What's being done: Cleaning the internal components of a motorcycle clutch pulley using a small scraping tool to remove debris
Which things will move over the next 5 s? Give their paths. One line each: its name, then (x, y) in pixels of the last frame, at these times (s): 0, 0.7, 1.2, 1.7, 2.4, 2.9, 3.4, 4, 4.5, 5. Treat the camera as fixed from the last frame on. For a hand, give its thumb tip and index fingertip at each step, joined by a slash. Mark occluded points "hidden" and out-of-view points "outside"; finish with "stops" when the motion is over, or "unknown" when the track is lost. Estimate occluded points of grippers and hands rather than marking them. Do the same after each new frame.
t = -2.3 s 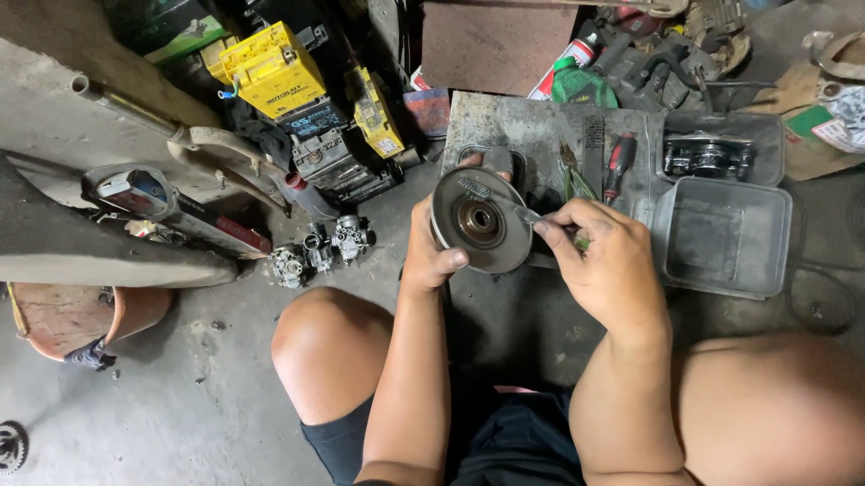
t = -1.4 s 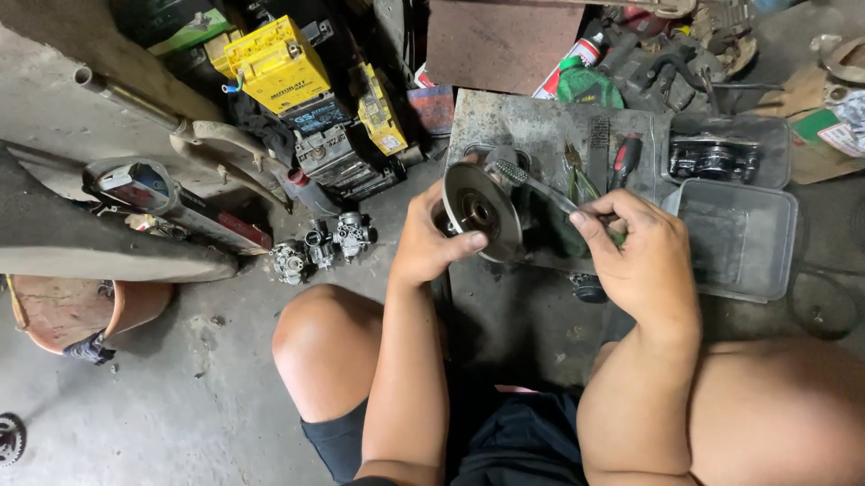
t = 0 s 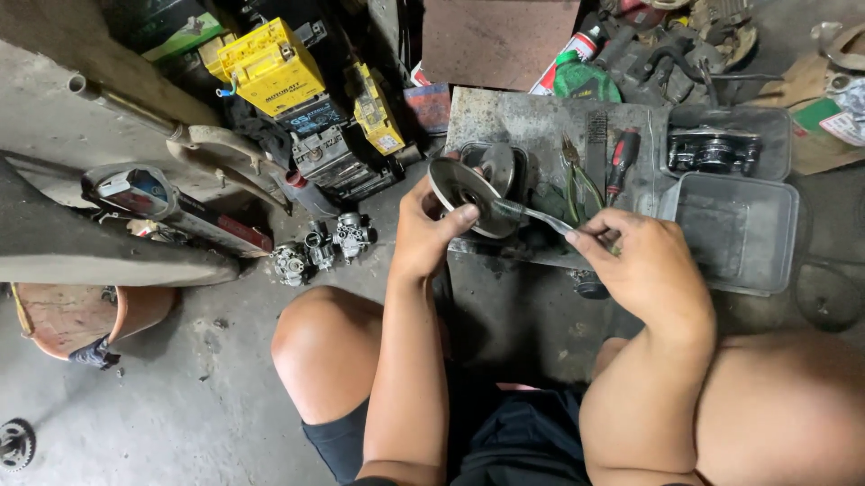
round metal clutch pulley half with shaft: (468, 197) (471, 208) (476, 214) (480, 236) (490, 244) (472, 225) (463, 206) (464, 195) (459, 191) (461, 184)
gray and green toothbrush: (551, 223) (531, 196) (542, 211) (535, 214) (539, 231) (549, 215) (540, 223) (523, 230) (536, 226) (546, 214)
left hand: (477, 213)/(465, 169) (471, 238)/(463, 167) (461, 244)/(471, 161) (442, 266)/(494, 184) (448, 257)/(501, 207) (448, 255)/(477, 186) (491, 236)/(453, 164) (507, 227)/(440, 147) (498, 226)/(426, 138) (512, 228)/(419, 135)
right hand: (580, 242)/(588, 244) (546, 211)/(556, 213) (561, 226)/(571, 229) (557, 228)/(568, 232) (558, 238)/(569, 240) (575, 234)/(580, 234) (566, 241)/(573, 239) (522, 237)/(526, 229) (556, 230)/(555, 233) (572, 226)/(559, 222)

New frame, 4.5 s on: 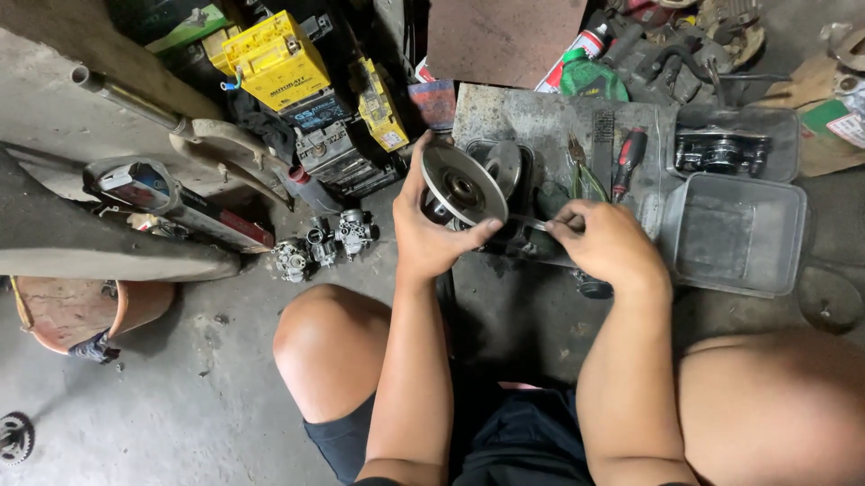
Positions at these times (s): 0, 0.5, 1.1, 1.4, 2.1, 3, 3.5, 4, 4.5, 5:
round metal clutch pulley half with shaft: (461, 188) (463, 181) (456, 196) (463, 202) (468, 187) (470, 201) (485, 212) (483, 216) (475, 211) (470, 202)
gray and green toothbrush: (538, 224) (549, 212) (543, 211) (537, 196) (549, 208) (518, 243) (512, 228) (518, 216) (534, 203) (538, 217)
left hand: (501, 224)/(428, 135) (514, 225)/(421, 131) (487, 242)/(420, 144) (461, 234)/(446, 150) (479, 213)/(447, 142) (419, 217)/(470, 160) (434, 215)/(480, 191) (426, 197)/(487, 177) (447, 197)/(473, 191) (486, 218)/(459, 169)
right hand: (558, 228)/(557, 230) (575, 223)/(562, 219) (568, 225)/(559, 215) (554, 212)/(547, 201) (572, 219)/(563, 213) (542, 258)/(546, 254) (532, 242)/(539, 239) (542, 228)/(544, 228) (554, 218)/(559, 217) (564, 229)/(567, 230)

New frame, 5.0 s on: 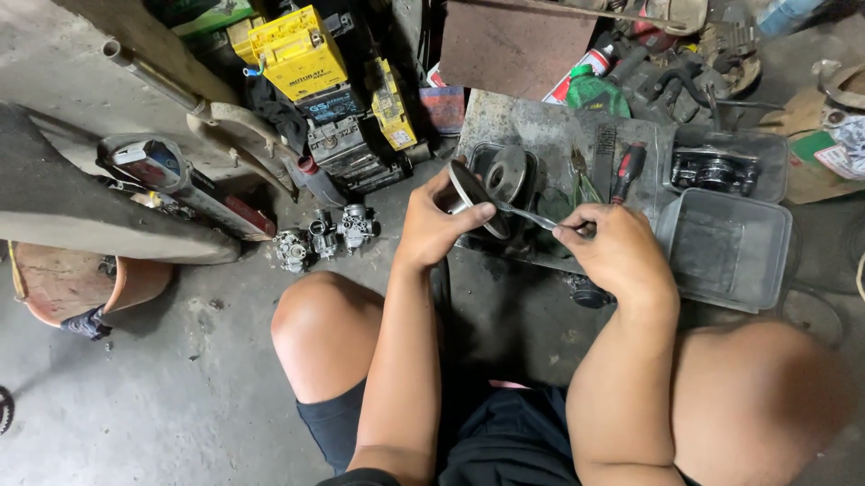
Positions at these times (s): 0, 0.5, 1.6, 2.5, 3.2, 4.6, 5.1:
round metal clutch pulley half with shaft: (474, 200) (475, 199) (466, 188) (479, 192) (469, 205) (480, 198) (494, 215)
gray and green toothbrush: (539, 220) (547, 220) (528, 238) (545, 217) (546, 211) (532, 238) (528, 203)
left hand: (490, 216)/(466, 168) (504, 230)/(466, 155) (465, 184)/(460, 167) (495, 236)/(453, 141) (466, 238)/(460, 154) (473, 222)/(471, 160) (484, 242)/(494, 169)
right hand: (563, 232)/(566, 235) (568, 238)/(572, 242) (530, 244)/(539, 232) (576, 231)/(570, 233) (568, 226)/(565, 223) (554, 247)/(543, 251) (544, 215)/(537, 212)

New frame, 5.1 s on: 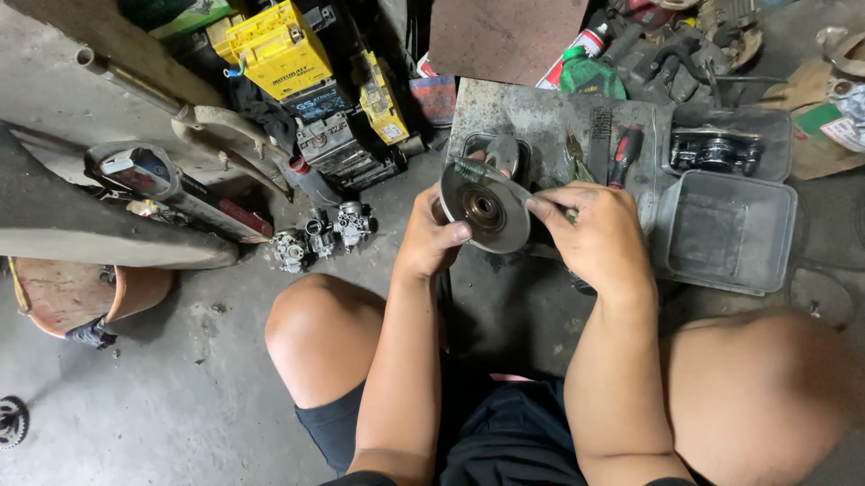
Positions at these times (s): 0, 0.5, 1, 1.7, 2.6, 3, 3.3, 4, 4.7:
round metal clutch pulley half with shaft: (484, 208) (467, 199) (468, 193) (462, 187) (457, 187) (465, 187) (456, 186) (461, 191) (481, 181)
gray and green toothbrush: (519, 193) (541, 203) (548, 221) (542, 208) (541, 204) (517, 227) (526, 230) (527, 190) (548, 151)
left hand: (473, 236)/(483, 160) (474, 219)/(461, 164) (485, 212)/(457, 161) (462, 194)/(448, 157) (451, 212)/(441, 142) (474, 222)/(440, 140) (476, 224)/(429, 139) (437, 176)/(455, 176) (442, 149)/(484, 174)
right hand: (536, 204)/(529, 202) (566, 214)/(565, 211) (575, 235)/(577, 232) (568, 222)/(567, 220) (567, 215)/(564, 214) (541, 236)/(530, 236) (553, 243)/(542, 242) (543, 200)/(540, 195) (560, 174)/(558, 176)

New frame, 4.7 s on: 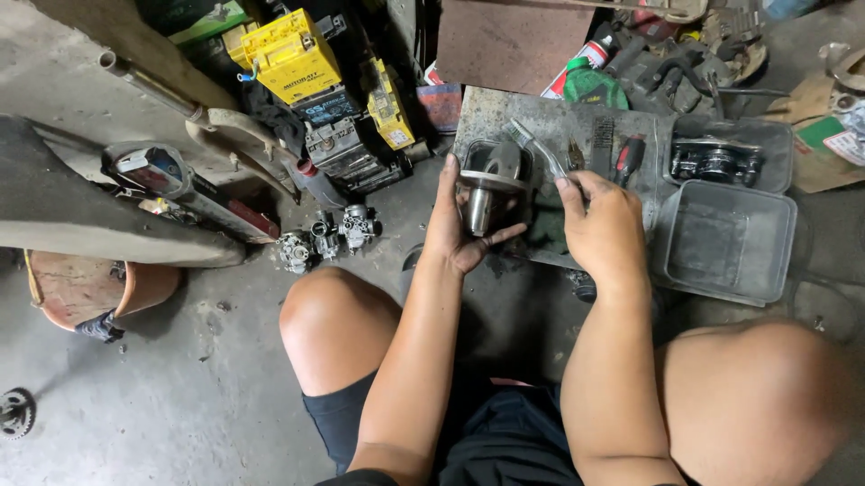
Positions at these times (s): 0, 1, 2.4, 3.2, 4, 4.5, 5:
round metal clutch pulley half with shaft: (485, 188) (458, 184) (501, 174) (545, 207) (543, 147) (528, 164) (469, 186)
gray and green toothbrush: (551, 159) (519, 189) (576, 147) (592, 133) (641, 117) (624, 139) (582, 141)
left hand: (448, 155)/(489, 181) (430, 155)/(457, 172) (494, 153)/(485, 155) (567, 266)/(550, 143) (502, 184)/(483, 162) (494, 182)/(490, 148) (411, 169)/(445, 141)
right hand: (563, 182)/(561, 184) (534, 206)/(533, 202) (570, 165)/(584, 176) (526, 206)/(565, 173) (546, 154)/(573, 116) (484, 197)/(555, 130) (562, 162)/(572, 169)

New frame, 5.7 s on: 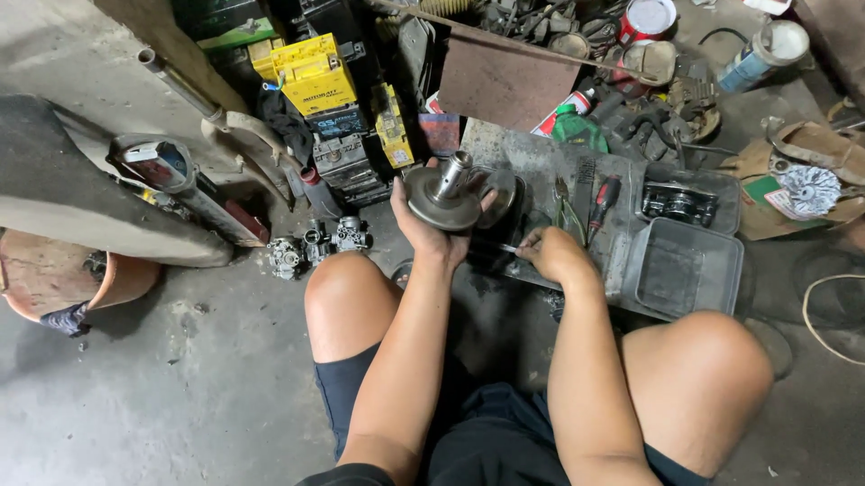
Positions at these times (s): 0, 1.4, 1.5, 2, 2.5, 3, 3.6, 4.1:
round metal clutch pulley half with shaft: (443, 197) (475, 215) (475, 215) (480, 214) (468, 210) (456, 206) (472, 213) (454, 208)
gray and green toothbrush: (507, 247) (522, 226) (529, 214) (521, 215) (518, 234) (522, 244) (551, 206) (531, 246)
left hand: (390, 178)/(428, 158) (438, 178)/(470, 193) (441, 176)/(473, 190) (454, 174)/(454, 176) (419, 187)/(454, 164) (403, 194)/(444, 152) (414, 195)/(477, 154) (396, 195)/(451, 154)
right hand: (522, 254)/(526, 252) (538, 231)/(536, 227) (544, 222)/(542, 218) (535, 223)/(531, 220) (538, 238)/(530, 235) (544, 251)/(534, 246) (567, 219)/(560, 211) (553, 252)/(543, 246)

